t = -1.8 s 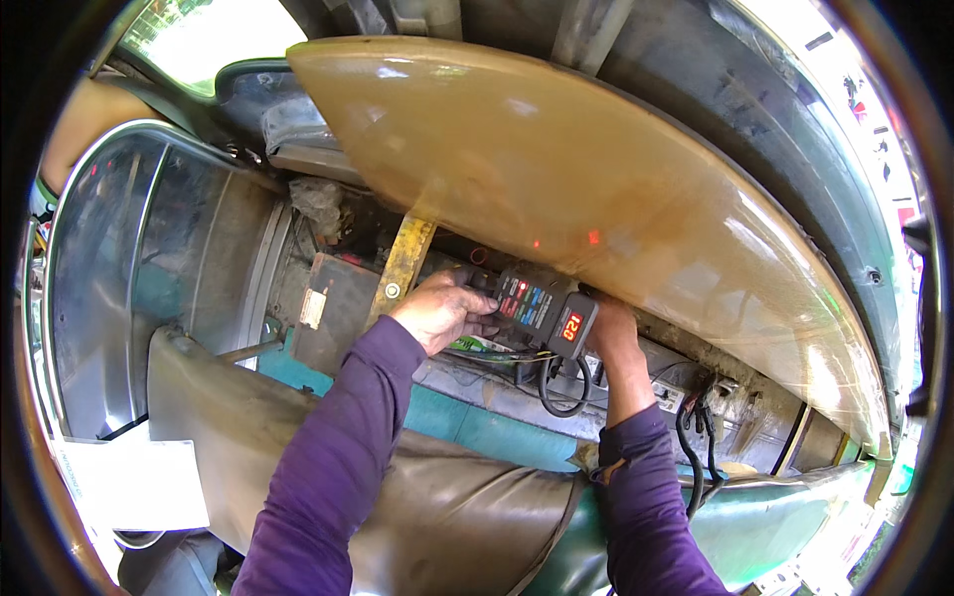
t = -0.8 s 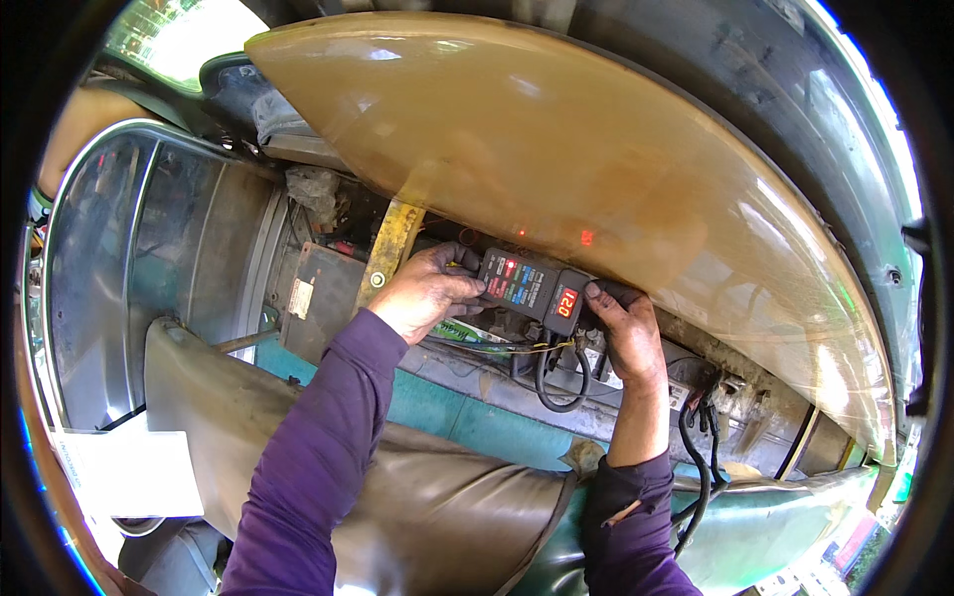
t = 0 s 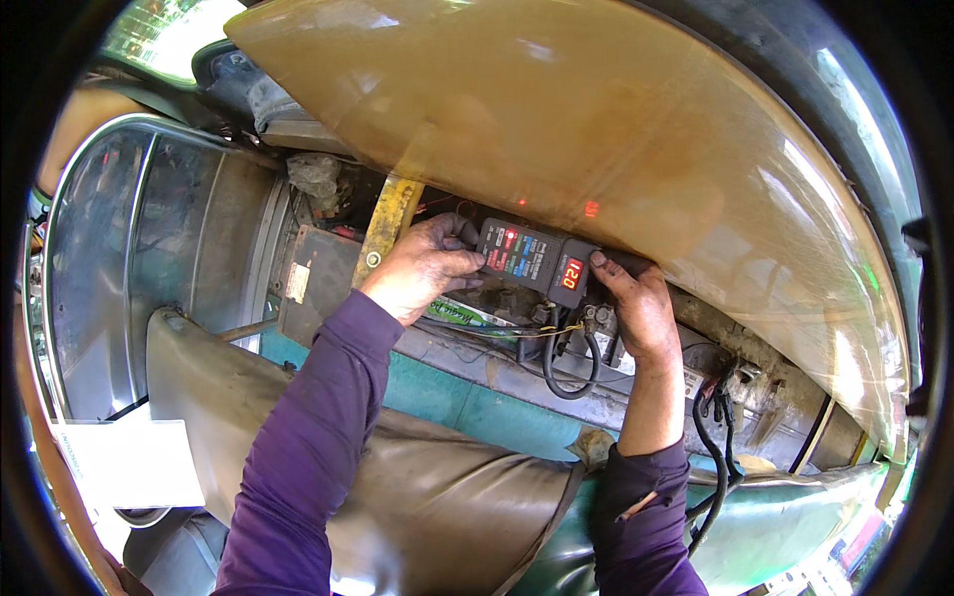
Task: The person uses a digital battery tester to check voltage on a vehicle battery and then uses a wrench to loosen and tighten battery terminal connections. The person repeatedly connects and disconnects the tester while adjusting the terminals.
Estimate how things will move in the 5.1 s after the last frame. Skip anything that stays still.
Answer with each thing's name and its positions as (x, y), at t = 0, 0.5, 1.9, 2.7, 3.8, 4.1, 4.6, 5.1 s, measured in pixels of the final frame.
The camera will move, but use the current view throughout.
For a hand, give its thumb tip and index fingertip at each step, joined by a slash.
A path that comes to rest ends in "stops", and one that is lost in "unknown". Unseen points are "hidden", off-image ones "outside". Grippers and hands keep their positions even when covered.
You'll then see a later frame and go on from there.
left hand: (479, 258)/(481, 239) (464, 244)/(472, 226) (485, 250)/(492, 234) (480, 248)/(495, 226) (475, 247)/(482, 228) stops
right hand: (597, 253)/(593, 239) (587, 315)/(594, 311) (501, 304)/(512, 291) (512, 304)/(509, 288) (500, 292)/(506, 274) (471, 291)/(473, 285) (459, 304)/(464, 300) (470, 264)/(469, 234)

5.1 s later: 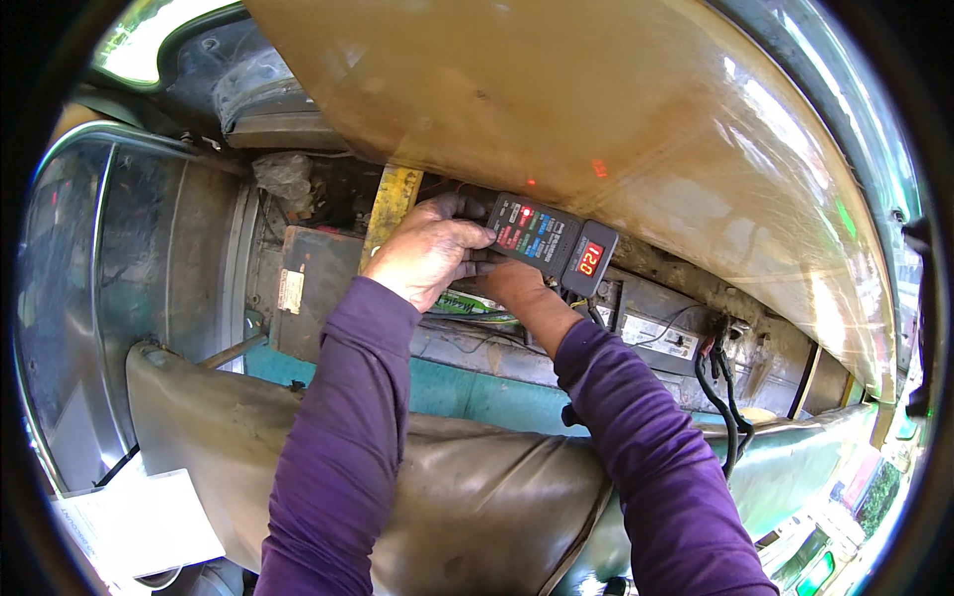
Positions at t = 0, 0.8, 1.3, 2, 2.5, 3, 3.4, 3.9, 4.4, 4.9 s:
digital battery tester: (550, 243) (551, 241) (550, 240) (549, 240) (549, 238) (546, 237) (554, 247) (576, 248) (567, 246) (551, 211)
left hand: (489, 234)/(492, 208) (489, 231)/(495, 206) (487, 230)/(491, 205) (484, 226)/(488, 203) (486, 224)/(490, 202) (480, 220)/(485, 202) (490, 234)/(487, 207) (514, 247)/(519, 217) (503, 234)/(504, 204) (468, 206)/(485, 193)
right hand: (463, 252)/(459, 221) (462, 286)/(463, 273) (425, 269)/(433, 257) (434, 263)/(439, 249) (444, 253)/(451, 238) (449, 231)/(458, 211) (408, 253)/(414, 229) (436, 269)/(437, 241) (402, 276)/(400, 245) (411, 343)/(401, 336)

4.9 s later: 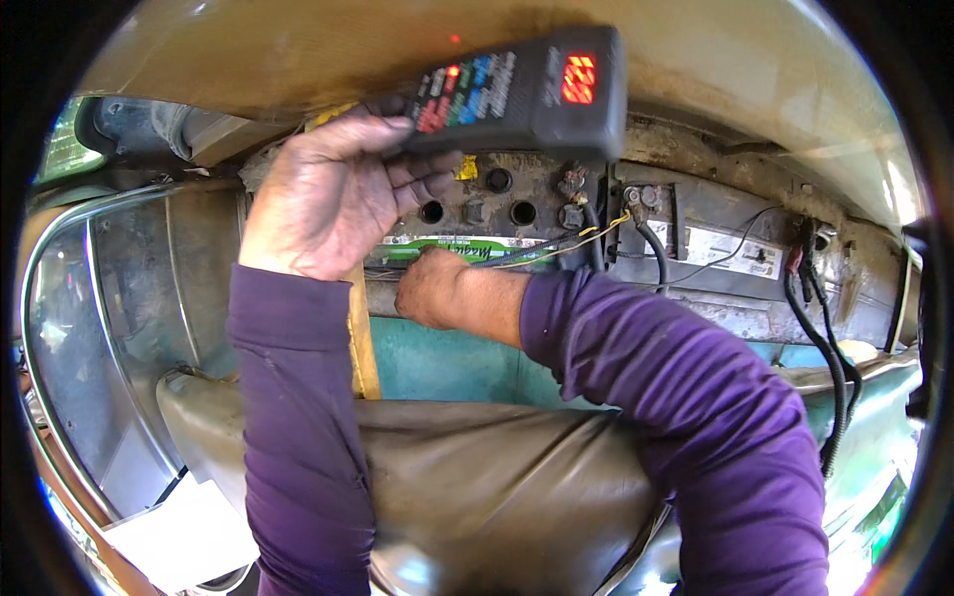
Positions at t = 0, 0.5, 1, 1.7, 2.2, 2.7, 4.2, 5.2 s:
digital battery tester: (514, 92) (475, 74) (511, 86) (566, 93) (540, 86) (538, 100) (473, 63) (486, 156)
left hand: (383, 123)/(415, 102) (355, 104)/(396, 96) (390, 118)/(419, 108) (487, 130)/(484, 93) (425, 120)/(446, 89) (407, 109)/(435, 85) (328, 112)/(380, 74) (371, 158)/(386, 114)
right hand: (434, 308)/(425, 302) (414, 251)/(405, 243) (409, 201)/(400, 194) (371, 144)/(369, 137) (459, 201)/(448, 190) (515, 207)/(511, 162) (421, 141)/(425, 119) (675, 176)/(668, 148)

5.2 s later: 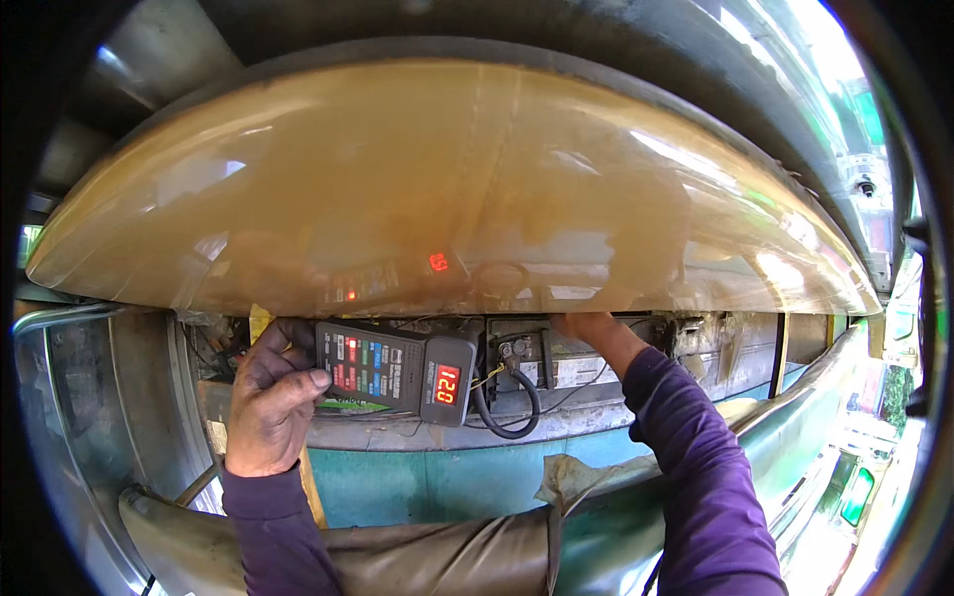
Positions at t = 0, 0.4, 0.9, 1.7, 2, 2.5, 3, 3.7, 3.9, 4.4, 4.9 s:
digital battery tester: (394, 371) (397, 334) (427, 347) (415, 351) (416, 352) (421, 349) (416, 350) (421, 350) (423, 346) stops
left hand: (318, 380)/(318, 327) (318, 356)/(320, 296) (351, 345)/(358, 318) (348, 356)/(347, 319) (346, 356)/(348, 319) (351, 351)/(348, 314) (348, 352)/(348, 317) (359, 356)/(360, 321) (359, 351)/(360, 318) (356, 341)/(359, 312) (359, 335)/(366, 310)
right hand: (547, 305)/(542, 280) (561, 377)/(552, 354) (568, 434)/(559, 425) (598, 351)/(595, 317) (603, 349)/(600, 323) (596, 360)/(605, 330) (604, 353)/(603, 327) (471, 367)/(469, 357) (466, 366)/(460, 351) (458, 365)/(453, 353) (461, 368)/(444, 352)

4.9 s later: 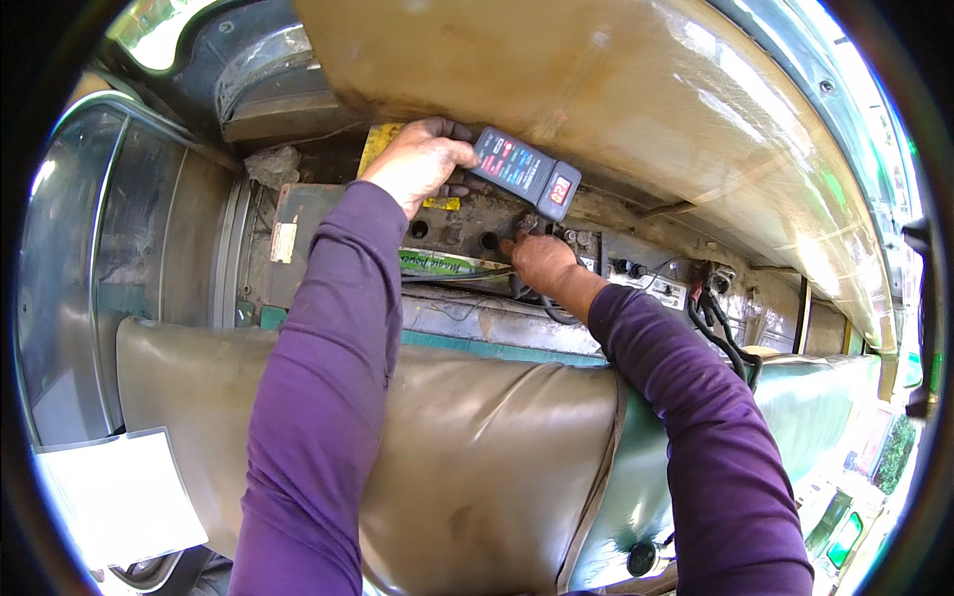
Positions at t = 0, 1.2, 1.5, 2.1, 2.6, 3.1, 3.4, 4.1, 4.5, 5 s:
digital battery tester: (525, 173) (515, 154) (512, 155) (493, 156) (502, 157) (514, 174) (515, 174) (518, 176) (521, 169) (520, 166)
black battery vent cap: hidden hidden hidden hidden hidden (586, 263) (614, 231) (631, 248) (622, 250) (622, 250)
left hand: (474, 153)/(480, 144) (459, 136)/(466, 135) (451, 136)/(458, 128) (440, 138)/(445, 131) (446, 140)/(450, 130) (463, 157)/(462, 142) (467, 162)/(464, 148) (466, 163)/(460, 145) (471, 159)/(470, 148) (463, 153)/(466, 143)
right hand: (524, 261)/(508, 248) (431, 239)/(416, 227) (383, 228)/(381, 226) (384, 237)/(375, 218) (409, 190)/(405, 177) (592, 277)/(592, 272) (619, 258)/(617, 230) (629, 245)/(636, 245) (560, 261)/(570, 266) (430, 234)/(461, 222)

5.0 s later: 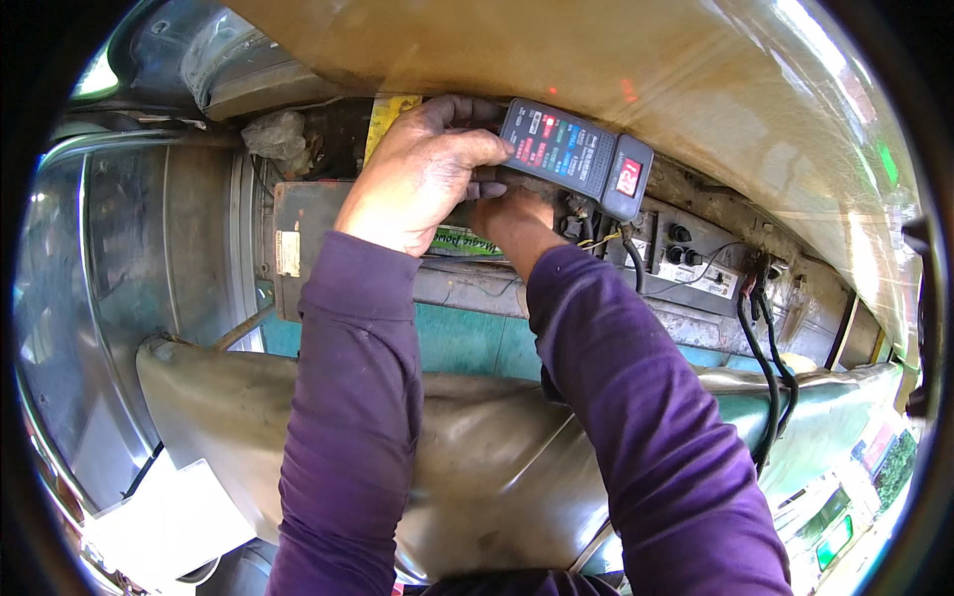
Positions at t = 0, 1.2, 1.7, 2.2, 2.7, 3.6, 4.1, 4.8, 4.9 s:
digital battery tester: (575, 155) (570, 156) (572, 155) (564, 158) (554, 153) (533, 145) (519, 162) (512, 179) (513, 180)
black battery vent cap: hidden (502, 210) (705, 232) (700, 231) stops
left hand: (499, 138)/(502, 116) (492, 144)/(495, 119) (499, 141)/(500, 113) (495, 143)/(491, 117) (490, 143)/(481, 112) (470, 138)/(464, 106) (472, 156)/(466, 127) (462, 166)/(461, 140) (465, 166)/(463, 140)
right hand: (461, 205)/(497, 186) (508, 247)/(483, 225) (697, 236)/(704, 227) (700, 226)/(702, 214) (590, 262)/(592, 228) (541, 363)/(531, 345) (506, 368)/(491, 355) (506, 385)/(487, 366) (507, 386)/(488, 368)

